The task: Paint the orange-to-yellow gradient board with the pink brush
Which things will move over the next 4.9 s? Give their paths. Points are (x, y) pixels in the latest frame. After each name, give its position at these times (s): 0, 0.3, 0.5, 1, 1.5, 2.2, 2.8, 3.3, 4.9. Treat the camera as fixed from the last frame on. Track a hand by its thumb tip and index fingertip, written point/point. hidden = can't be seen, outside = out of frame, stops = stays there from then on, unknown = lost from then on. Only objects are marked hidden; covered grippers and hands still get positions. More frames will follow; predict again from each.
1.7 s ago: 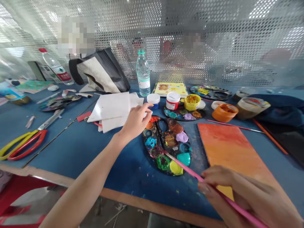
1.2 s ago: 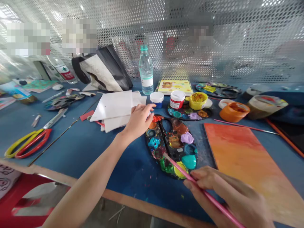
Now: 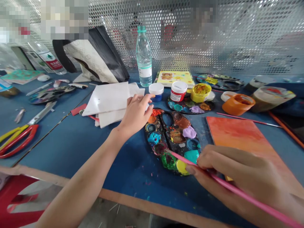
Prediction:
pink paintbrush: (223, 183) (212, 183) (216, 178) (219, 178) (206, 180) (213, 178) (216, 174) (218, 171) hidden
right hand: (198, 163)/(204, 180) (198, 163)/(201, 184) (196, 159)/(204, 181) (199, 163)/(206, 187) (197, 169)/(203, 191) (202, 161)/(208, 188) (199, 157)/(209, 180) (197, 159)/(214, 178) unknown

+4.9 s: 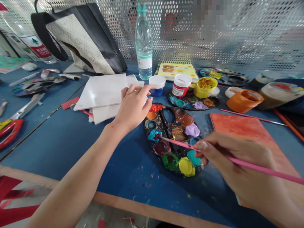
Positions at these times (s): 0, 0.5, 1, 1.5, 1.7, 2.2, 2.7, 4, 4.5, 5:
pink paintbrush: hidden (231, 145) (233, 173) (229, 170) (230, 171) (229, 171) (229, 171) (230, 175) (227, 182) (219, 186)

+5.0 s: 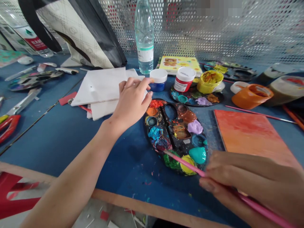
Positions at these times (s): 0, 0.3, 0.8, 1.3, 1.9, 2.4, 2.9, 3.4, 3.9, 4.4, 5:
pink paintbrush: (226, 188) (234, 181) (235, 179) (235, 183) (236, 177) (238, 181) (238, 180) (239, 178) (237, 179) (237, 173) (239, 181)
right hand: (219, 179)/(216, 197) (218, 174)/(220, 193) (212, 170)/(219, 190) (214, 171)/(218, 187) (215, 167)/(220, 181) (214, 169)/(216, 181) unknown

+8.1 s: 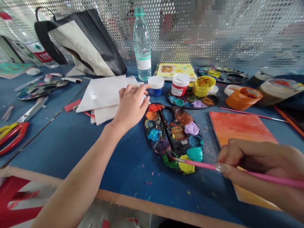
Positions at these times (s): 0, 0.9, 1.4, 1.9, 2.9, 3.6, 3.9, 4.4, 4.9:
pink paintbrush: hidden (237, 148) (236, 165) (235, 187) (222, 179) (239, 173) (240, 171) (238, 171) (233, 176)
left hand: (146, 99)/(151, 90) (146, 98)/(150, 89) (145, 99)/(151, 90) (142, 89)/(144, 86) (136, 86)/(139, 88) stops

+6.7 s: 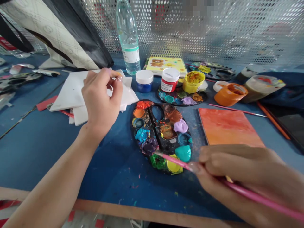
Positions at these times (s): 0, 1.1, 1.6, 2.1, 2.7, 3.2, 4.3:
pink paintbrush: (226, 183) (259, 203) (286, 155) (199, 86) (178, 90) (182, 89) (221, 164)
right hand: (195, 163)/(215, 194) (242, 197)/(251, 215) (246, 151)/(242, 154) (182, 85)/(188, 93) (164, 90)/(172, 95) (173, 86)/(178, 89) (185, 157)/(190, 168)

